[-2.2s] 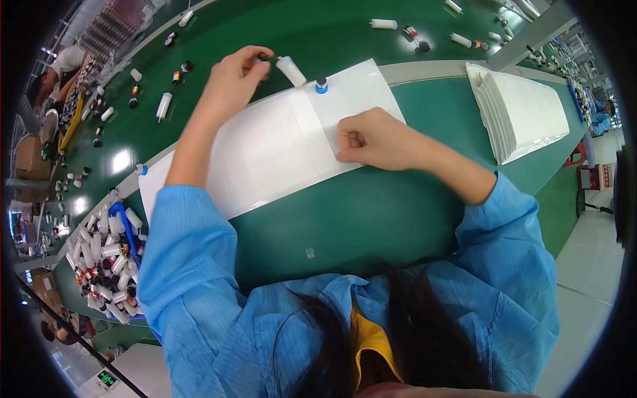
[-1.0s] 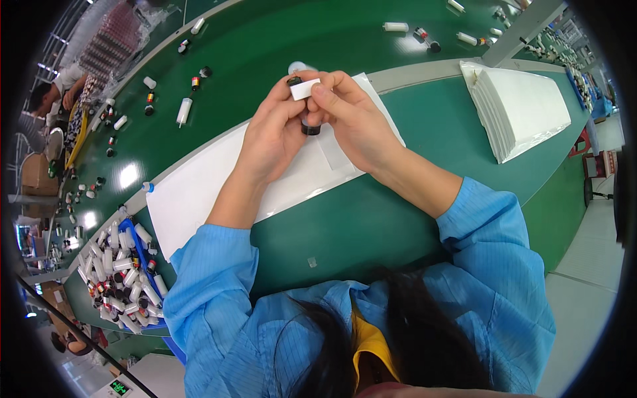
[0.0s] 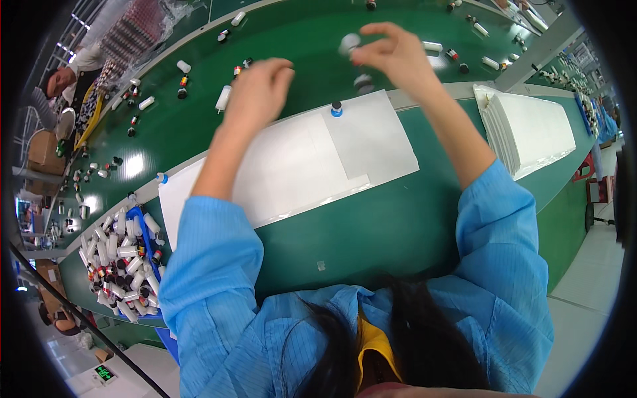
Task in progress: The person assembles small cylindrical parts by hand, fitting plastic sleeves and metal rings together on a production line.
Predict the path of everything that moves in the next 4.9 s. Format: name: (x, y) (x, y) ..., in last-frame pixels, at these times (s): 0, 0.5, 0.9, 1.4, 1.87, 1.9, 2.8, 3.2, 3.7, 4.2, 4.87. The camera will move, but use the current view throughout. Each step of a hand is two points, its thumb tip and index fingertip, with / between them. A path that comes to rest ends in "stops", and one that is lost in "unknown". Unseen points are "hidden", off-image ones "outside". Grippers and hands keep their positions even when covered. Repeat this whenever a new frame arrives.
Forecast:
wired battery assembly with white cylinder: (356, 58) (398, 51) stops
wired battery assembly with white cylinder: (236, 75) (240, 62) (252, 90) (269, 98) (268, 111) (268, 112) (230, 136) (209, 159) (177, 191) (332, 47) (367, 52)
wired battery assembly with white cylinder: (184, 82) (184, 82) (184, 82) (184, 82) (184, 82) (184, 82) (184, 82) (184, 82) (184, 82) (204, 37) (223, 76)
small white adhesive label: hidden hidden hidden (337, 114) (316, 87) (314, 87) (267, 114) (265, 111) (264, 116) hidden hidden
left hand: (288, 70)/(285, 65) (246, 64)/(242, 62) (250, 91)/(248, 78) (262, 83)/(280, 82) (271, 94)/(292, 89) (270, 94)/(290, 90) (267, 118)/(281, 83) (248, 115)/(279, 93) (243, 107)/(304, 158) (219, 35)/(207, 37) (220, 82)/(216, 77)
right hand: (360, 54)/(362, 37) (352, 183)/(342, 176) (354, 193)/(350, 185) (334, 125)/(349, 130) (328, 84)/(331, 89) (326, 84)/(330, 89) (281, 121)/(287, 123) (281, 111)/(283, 123) (268, 111)/(266, 88) (363, 37)/(371, 11) (268, 126)/(264, 122)

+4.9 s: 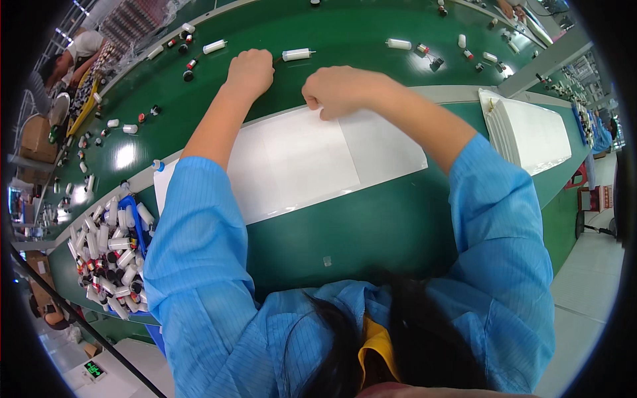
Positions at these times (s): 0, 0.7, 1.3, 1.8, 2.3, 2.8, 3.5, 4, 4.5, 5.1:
wired battery assembly with white cylinder: (279, 58) (291, 90) (299, 70) (331, 76) (329, 98) (373, 44) (426, 48) stops
wired battery assembly with white cylinder: (192, 64) (192, 64) (192, 64) (192, 64) (192, 64) (238, 34) (269, 65) (292, 78) (306, 88) (377, 50)
wired battery assembly with white cylinder: (142, 117) (142, 117) (142, 117) (142, 117) (142, 117) (142, 117) (142, 117) (142, 117) (142, 117) (231, 81)
small white adhesive label: hidden (339, 75) (336, 65) (321, 82) (328, 93) hidden hidden hidden hidden hidden
small white adhesive label: hidden hidden hidden hidden hidden hidden hidden (344, 68) (310, 83) hidden
left hand: (270, 66)/(264, 60) (296, 78)/(305, 74) (294, 79)/(314, 64) (311, 80)/(333, 69) (315, 82)/(365, 120) (231, 34)/(225, 38) (273, 68)/(270, 64) (296, 75)/(311, 69) (293, 78)/(327, 70) (237, 67)/(225, 68)
right hand: (326, 107)/(321, 104) (354, 73)/(355, 81) (349, 67)/(350, 77) (332, 83)/(335, 94) (335, 94)/(321, 73) (381, 41)/(390, 14) (330, 129)/(325, 121) (355, 68)/(363, 77) (325, 81)/(325, 94) (365, 54)/(370, 33)

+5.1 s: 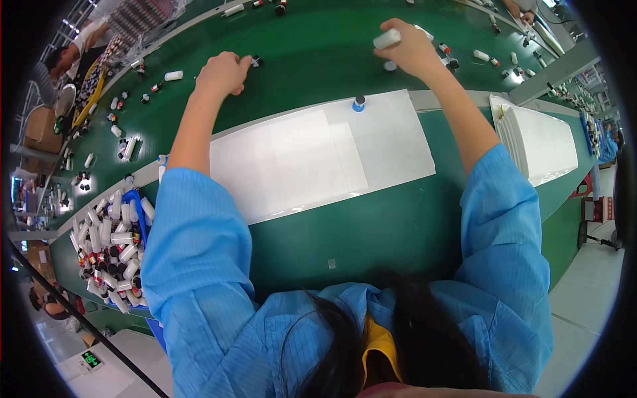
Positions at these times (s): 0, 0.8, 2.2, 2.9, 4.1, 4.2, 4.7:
wired battery assembly with white cylinder: (394, 47) (461, 53) stops
wired battery assembly with white cylinder: (242, 68) (238, 72) (312, 88) (321, 96) (392, 62) stops
wired battery assembly with white cylinder: (156, 88) (156, 88) (156, 88) (156, 88) (223, 67) (228, 65) (289, 89)
small white adhesive label: hidden hidden (343, 76) (323, 92) hidden hidden hidden
left hand: (249, 54)/(236, 54) (223, 73)/(214, 62) (308, 84)/(325, 80) (305, 80)/(346, 88) (219, 70)/(212, 64) (223, 68)/(216, 62) (289, 75)/(310, 69)
right hand: (378, 50)/(384, 30) (346, 136)/(340, 123) (360, 77)/(359, 86) (338, 90)/(331, 99) (335, 138)/(334, 132) (339, 140)/(338, 135) (366, 86)/(364, 95)

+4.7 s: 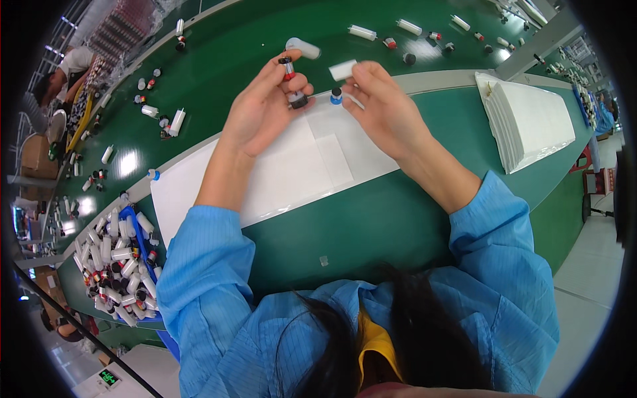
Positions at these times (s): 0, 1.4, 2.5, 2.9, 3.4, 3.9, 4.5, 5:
wired battery assembly with white cylinder: (290, 70) (274, 72) (277, 93) (376, 39) (408, 27) stops
wired battery assembly with white cylinder: (171, 126) (171, 126) (171, 126) (171, 126) (194, 100) (206, 108) (235, 99) (247, 98)
small white adhesive label: (343, 71) (296, 70) hidden hidden hidden hidden hidden hidden
small white adhesive label: hidden hidden hidden hidden hidden hidden (298, 72) (282, 79)
left hand: (280, 65)/(301, 57) (286, 81)/(308, 64) (284, 68)/(330, 80) (185, 100)/(197, 84) (203, 98)/(201, 89) (228, 107)/(222, 100) (258, 73)/(280, 68) (271, 81)/(295, 70)
right hand: (359, 70)/(357, 79) (321, 63)/(317, 73) (307, 75)/(307, 50) (376, 28)/(381, 5) (310, 143)/(307, 140) (315, 140)/(326, 141) (313, 68)/(317, 78) (298, 76)/(303, 86)

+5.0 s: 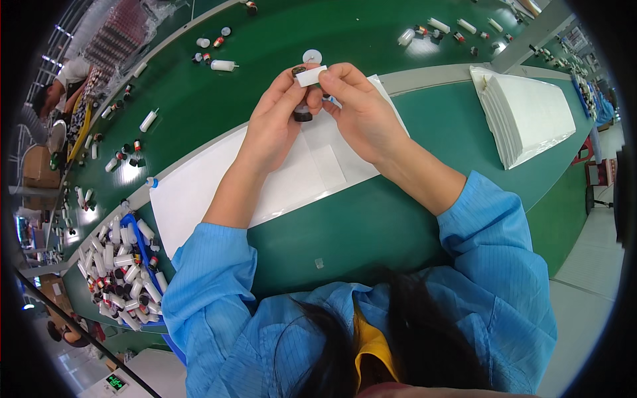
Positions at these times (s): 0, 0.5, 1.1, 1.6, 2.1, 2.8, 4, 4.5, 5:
wired battery assembly with white cylinder: (304, 82) (297, 82) (376, 24) (428, 28) stops
wired battery assembly with white cylinder: (208, 60) (208, 60) (208, 60) (208, 58) (221, 83) (243, 96) (265, 89) (270, 92) (285, 99)
small white adhesive label: hidden hidden hidden hidden hidden hidden (274, 84) (274, 85) (287, 94)
left hand: (300, 79)/(319, 70) (286, 77)/(321, 71) (213, 55)/(227, 37) (208, 58)/(211, 56) (230, 83)/(230, 74) (255, 82)/(275, 75) (276, 94)/(294, 66) (254, 79)/(295, 69) (277, 83)/(315, 102)
right hand: (327, 73)/(330, 83) (317, 80)/(312, 90) (366, 38)/(374, 14) (310, 167)/(304, 161) (315, 164)/(323, 159) (348, 103)/(350, 111) (297, 80)/(294, 90) (293, 81)/(291, 95) (288, 105)/(286, 62)

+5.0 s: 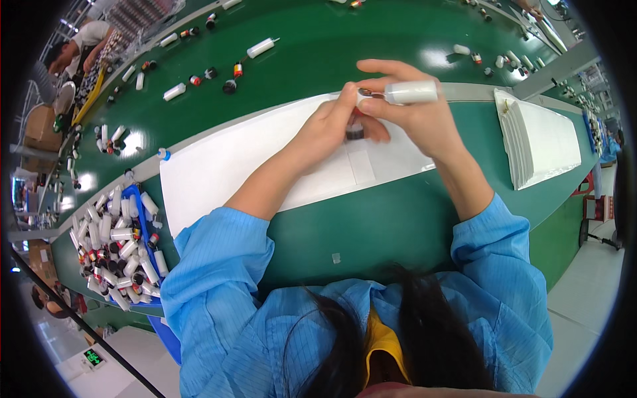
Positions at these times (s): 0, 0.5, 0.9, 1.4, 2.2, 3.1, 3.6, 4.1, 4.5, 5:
wired battery assembly with white cylinder: (363, 99) (423, 60) stops
wired battery assembly with white cylinder: (238, 70) (250, 65) (286, 61) (310, 86) (340, 90) (417, 40) (414, 51) stops
wired battery assembly with white cylinder: (194, 80) (194, 80) (194, 80) (194, 80) (194, 80) (250, 61) (262, 38) (296, 76) (308, 77) (306, 74)
small white adhesive label: hidden hidden hidden (362, 143) (342, 84) hidden hidden hidden hidden hidden
left hand: (353, 84)/(379, 107) (252, 70)/(240, 69) (284, 61)/(288, 59) (312, 77)/(326, 72) (335, 90)/(350, 69) (249, 53)/(236, 60) (262, 49)/(253, 42) (292, 65)/(309, 66) (307, 74)/(323, 74) (306, 76)/(322, 65)
right hand: (366, 104)/(362, 68) (417, 44)/(424, 25) (360, 168)/(358, 162) (363, 146)/(369, 148) (359, 80)/(353, 93) (403, 45)/(420, 28) (349, 187)/(344, 178) (344, 183)/(345, 176) (346, 181)/(343, 174) (388, 102)/(387, 108)

